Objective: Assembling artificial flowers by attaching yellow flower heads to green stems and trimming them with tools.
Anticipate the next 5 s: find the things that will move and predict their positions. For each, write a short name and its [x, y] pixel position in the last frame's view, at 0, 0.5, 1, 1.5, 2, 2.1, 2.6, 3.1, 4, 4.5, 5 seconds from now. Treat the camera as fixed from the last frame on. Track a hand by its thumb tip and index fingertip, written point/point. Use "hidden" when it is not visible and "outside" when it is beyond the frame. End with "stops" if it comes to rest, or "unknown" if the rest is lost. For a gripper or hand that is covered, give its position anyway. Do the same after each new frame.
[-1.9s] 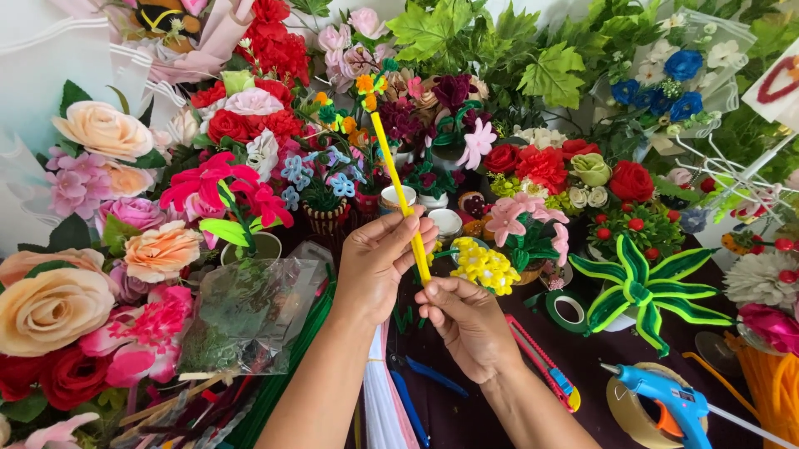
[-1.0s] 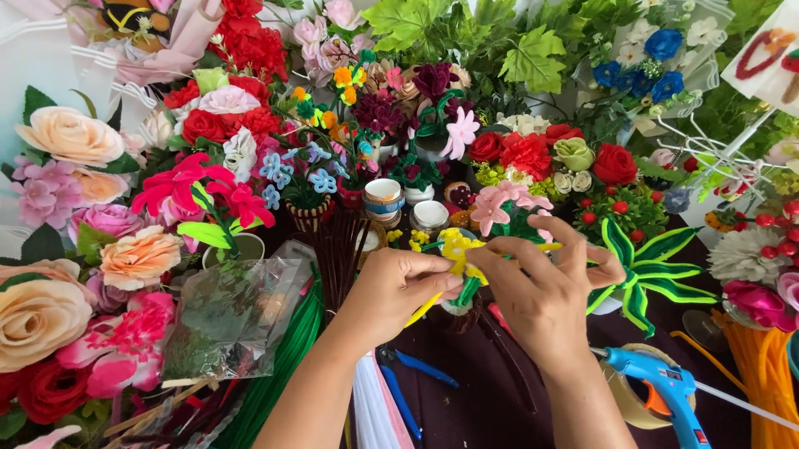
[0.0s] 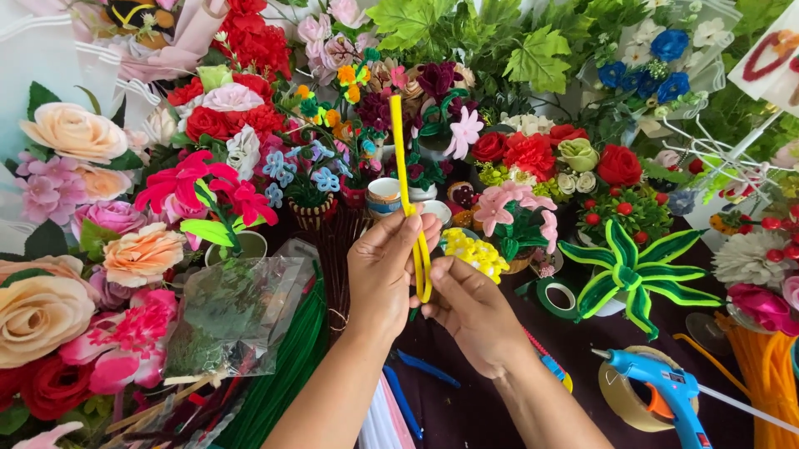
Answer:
yellow pipe cleaner: [408, 210] [402, 202] [394, 198] [395, 198] [399, 200] [400, 205] [459, 259] [448, 274] [451, 275] [457, 288] [448, 286]
left hand: [414, 222]/[422, 205] [411, 218]/[413, 202] [405, 216]/[406, 197] [406, 217]/[410, 197] [405, 219]/[414, 201] [409, 221]/[418, 204] [456, 264]/[469, 254] [451, 241]/[461, 223] [469, 247]/[471, 219] [475, 273]/[471, 217] [458, 261]/[459, 212]
right hand: [436, 270]/[429, 278] [420, 275]/[422, 284] [423, 274]/[423, 281] [422, 280]/[423, 283] [424, 290]/[426, 289] [429, 290]/[426, 290] [490, 248]/[478, 248] [448, 274]/[453, 255] [450, 274]/[456, 265] [478, 260]/[470, 251] [470, 257]/[463, 247]

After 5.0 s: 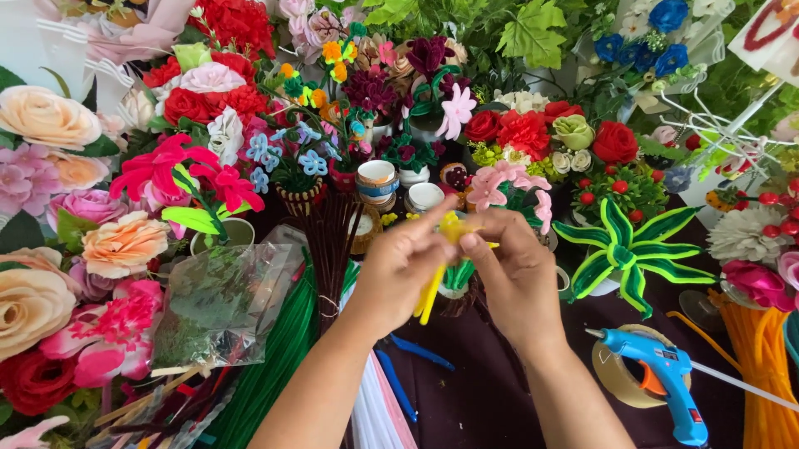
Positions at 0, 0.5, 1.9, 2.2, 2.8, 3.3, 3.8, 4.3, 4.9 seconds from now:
yellow pipe cleaner: [438, 272] [412, 241] [375, 224] [369, 253] [385, 290] [412, 295] [413, 298] [418, 301] [408, 295]
blue-handled wire cutters: [397, 362] [397, 362] [397, 362] [397, 362] [440, 361] [443, 365] [444, 371] [444, 365] [432, 356]
left hand: [448, 246]/[450, 195] [417, 213]/[411, 170] [368, 203]/[389, 183] [367, 239]/[394, 228] [388, 289]/[403, 276] [409, 307]/[420, 290] [411, 308]/[420, 291] [412, 312]/[423, 292] [406, 303]/[415, 286]
right hand: [461, 241]/[454, 231] [414, 275]/[396, 293] [402, 398]/[411, 338] [406, 395]/[414, 339] [445, 358]/[413, 333] [446, 352]/[408, 340] [449, 355]/[408, 343] [452, 348]/[411, 336] [433, 356]/[409, 344]

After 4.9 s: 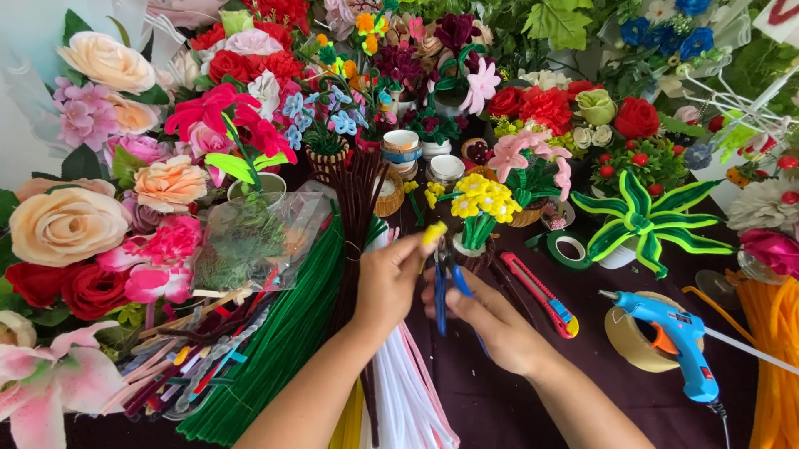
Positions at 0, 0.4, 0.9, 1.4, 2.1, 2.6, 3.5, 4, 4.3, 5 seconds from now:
yellow pipe cleaner: [429, 239] [393, 231] [399, 236] [404, 241] [384, 223] [424, 244] [412, 238] [426, 246] [422, 244] [432, 249]
blue-handled wire cutters: [452, 288] [447, 296] [442, 300] [442, 300] [425, 315] stops
left hand: [428, 246]/[436, 232] [392, 220]/[400, 205] [403, 224]/[406, 209] [411, 230]/[413, 216] [383, 215]/[390, 200] [425, 235]/[430, 222] [416, 231]/[419, 216] [426, 238]/[429, 223] [422, 235]/[425, 220] [434, 242]/[436, 226]
right hand: [452, 291]/[429, 284] [439, 313]/[435, 273] [433, 311]/[432, 272] [433, 310]/[433, 270] [417, 334]/[426, 292] [444, 283]/[432, 282] stops

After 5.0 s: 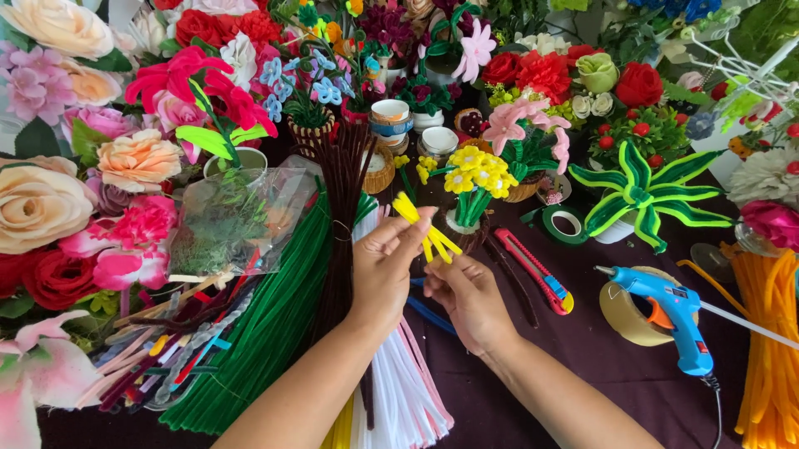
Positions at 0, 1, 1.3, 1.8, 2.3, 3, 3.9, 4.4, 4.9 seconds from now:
yellow pipe cleaner: [424, 229] [401, 220] [419, 227] [425, 237] [425, 228] [439, 255] [442, 243] [439, 242] [416, 236]
left hand: [426, 222]/[428, 204] [409, 211]/[404, 198] [425, 219]/[421, 208] [440, 231]/[429, 214] [432, 223]/[432, 213] [448, 243]/[444, 225] [442, 234]/[445, 226] [439, 231]/[442, 225] [418, 219]/[416, 205]
right hand: [435, 263]/[428, 271] [440, 253]/[461, 238] [437, 254]/[441, 259] [444, 253]/[441, 251] [443, 256]/[436, 246] [438, 271]/[436, 263] [448, 255]/[446, 257] [441, 253]/[434, 262] [435, 275]/[435, 270]

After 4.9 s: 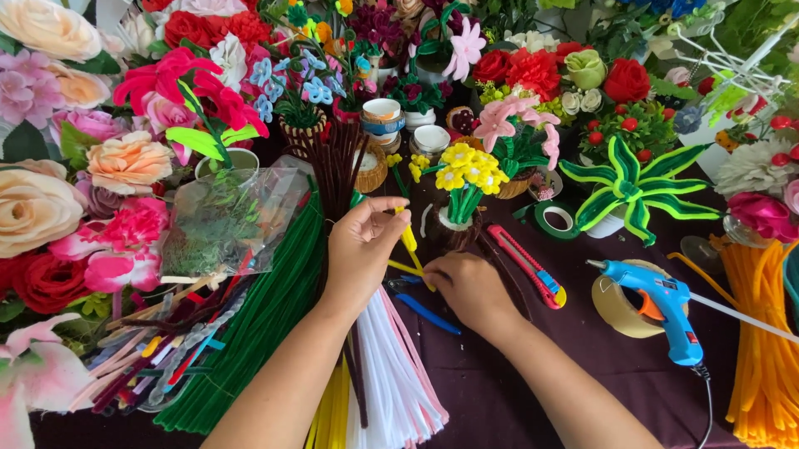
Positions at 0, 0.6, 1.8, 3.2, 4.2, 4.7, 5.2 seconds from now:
yellow pipe cleaner: [407, 233] [405, 296] stops
short yellow pipe cleaner piece: [409, 269] [426, 245] [438, 236] [421, 230] [452, 304] stops
short yellow pipe cleaner piece: [419, 267] [419, 267] [419, 267] [419, 267] [414, 243] [427, 238] [434, 241]
left hand: [409, 216]/[407, 202] [420, 224]/[420, 219] [435, 238]/[437, 225] [423, 225]/[421, 209] [417, 225]/[413, 210] [432, 241]/[432, 222] [432, 243]/[437, 229]
right hand: [428, 271]/[428, 267] [439, 249]/[426, 242] [438, 255]/[444, 256] [431, 248]/[425, 246] [428, 250]/[420, 242] [425, 257]/[425, 260] [434, 249]/[431, 259]

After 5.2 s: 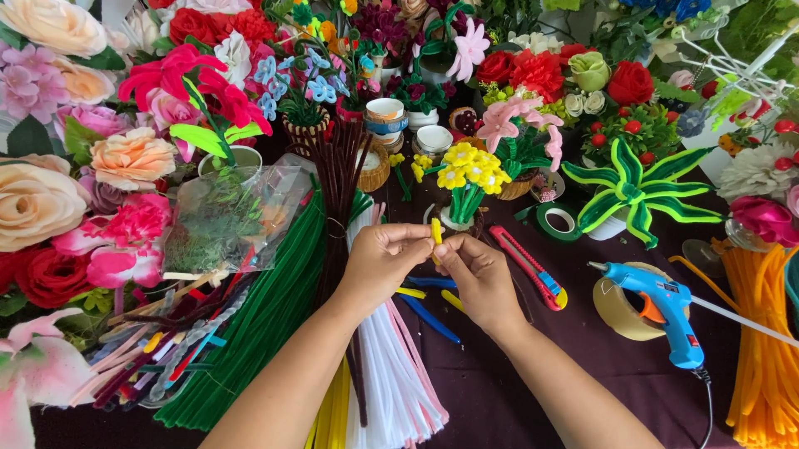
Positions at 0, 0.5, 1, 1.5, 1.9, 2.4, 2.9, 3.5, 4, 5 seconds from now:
short yellow pipe cleaner piece: [437, 239] [426, 235] [428, 236] [425, 236] [426, 239] [444, 244] [444, 249] [438, 286] stops
left hand: [435, 242]/[440, 228] [429, 226]/[433, 220] [430, 224]/[434, 220] [430, 221]/[432, 217] [432, 228]/[433, 223] [446, 249]/[449, 246] [445, 257]/[448, 257] [391, 299]/[388, 287] [172, 385]/[194, 354] [323, 401]/[302, 352]
right hand: [437, 247]/[434, 258] [445, 240]/[431, 261] [434, 248]/[425, 266] [430, 253]/[423, 264] [435, 251]/[426, 256] [443, 240]/[449, 240] [458, 237]/[457, 244] [455, 263]/[456, 278] [372, 328]/[372, 321] [256, 298]/[267, 306]

